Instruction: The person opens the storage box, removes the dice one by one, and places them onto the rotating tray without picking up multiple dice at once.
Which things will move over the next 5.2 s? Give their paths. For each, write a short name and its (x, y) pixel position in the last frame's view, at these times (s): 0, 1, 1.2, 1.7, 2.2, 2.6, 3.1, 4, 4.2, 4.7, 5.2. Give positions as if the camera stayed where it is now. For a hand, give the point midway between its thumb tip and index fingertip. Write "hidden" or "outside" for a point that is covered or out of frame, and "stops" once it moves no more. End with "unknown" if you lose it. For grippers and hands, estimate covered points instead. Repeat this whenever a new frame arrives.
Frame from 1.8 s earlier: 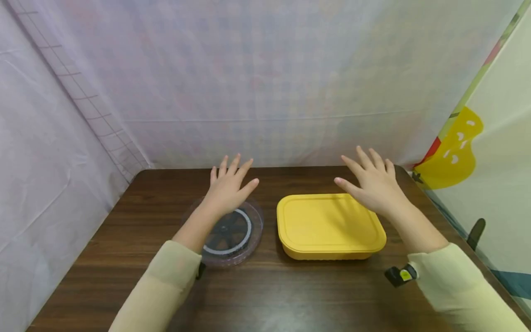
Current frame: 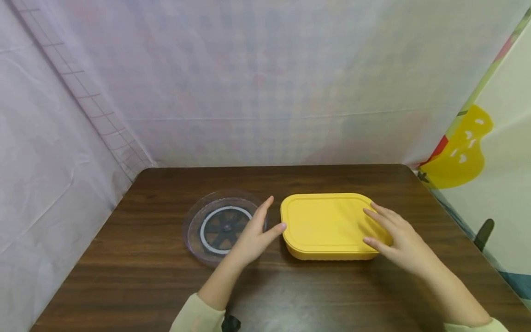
yellow plastic lid: (331, 222) (331, 222) (331, 222) (333, 223) (333, 222) (333, 221) (333, 221) (333, 210) (333, 205) (336, 195) (342, 187)
left hand: (286, 208) (296, 222) (297, 225) stops
right hand: (367, 223) (361, 240) (361, 242) (362, 243) (363, 242) (363, 241) (363, 241) (361, 232) (362, 229) (369, 221) (379, 208)

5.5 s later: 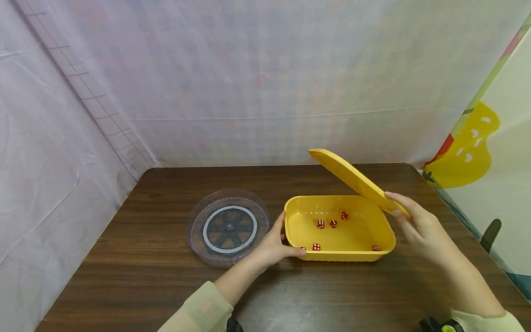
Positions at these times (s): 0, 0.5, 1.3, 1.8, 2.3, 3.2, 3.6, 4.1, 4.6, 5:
yellow plastic lid: (355, 181) (374, 173) (407, 168) (413, 184) (412, 194) (409, 209) stops
right hand: (394, 202) (414, 194) (442, 190) (443, 199) unknown

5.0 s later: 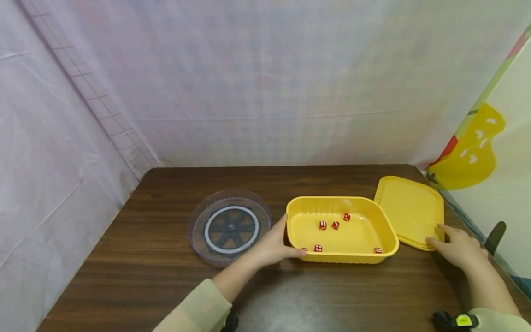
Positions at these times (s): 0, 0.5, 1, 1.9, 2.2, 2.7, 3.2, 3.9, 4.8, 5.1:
left hand: (306, 228) (301, 230) (288, 226) (234, 214) (219, 211) (202, 209) (190, 210) (199, 222) stops
right hand: (437, 227) (436, 222) (428, 211) (401, 203) (391, 202) (372, 198) (359, 200) (348, 210) (342, 220) (341, 223)

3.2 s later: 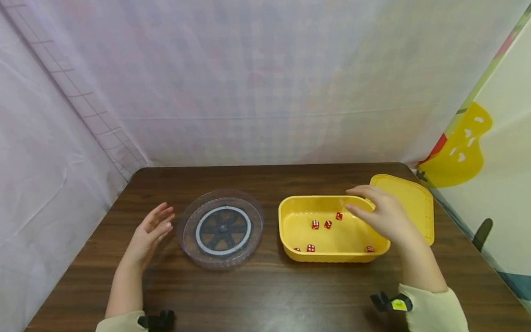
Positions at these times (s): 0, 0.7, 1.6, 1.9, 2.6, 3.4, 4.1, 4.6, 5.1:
left hand: (181, 212) (190, 224) (192, 228) (192, 227) unknown
right hand: (351, 200) (340, 210) (335, 220) (333, 222) (336, 227) (337, 228) (337, 224) (337, 223) (333, 221)

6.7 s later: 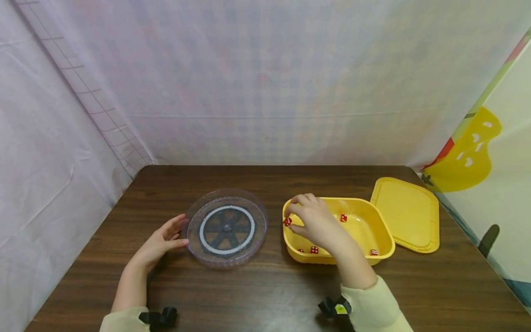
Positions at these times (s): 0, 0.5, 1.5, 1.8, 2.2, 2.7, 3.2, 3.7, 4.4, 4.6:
red die with white dots: (287, 221) (272, 223) (253, 231) (249, 236) (241, 235) stops
right hand: (295, 221) (279, 223) (260, 230) (261, 230) (262, 229) (266, 227) (278, 223) (292, 221) (312, 222) (315, 222)

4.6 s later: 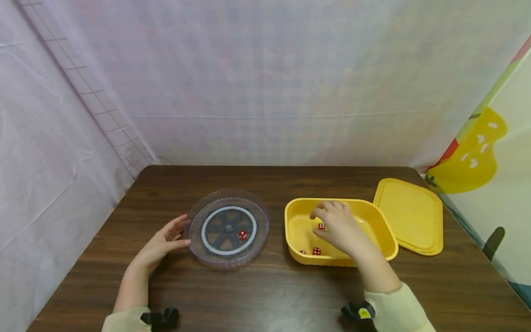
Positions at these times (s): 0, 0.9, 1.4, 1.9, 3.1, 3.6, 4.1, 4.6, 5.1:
red die with white dots: (321, 226) (321, 226) (322, 228) (324, 230) (319, 227) (313, 224) (304, 220) (289, 221) (273, 223)
right hand: (318, 224) (326, 225) (327, 228) (329, 230) (323, 227) (317, 225) (310, 221) (294, 221) (280, 222)

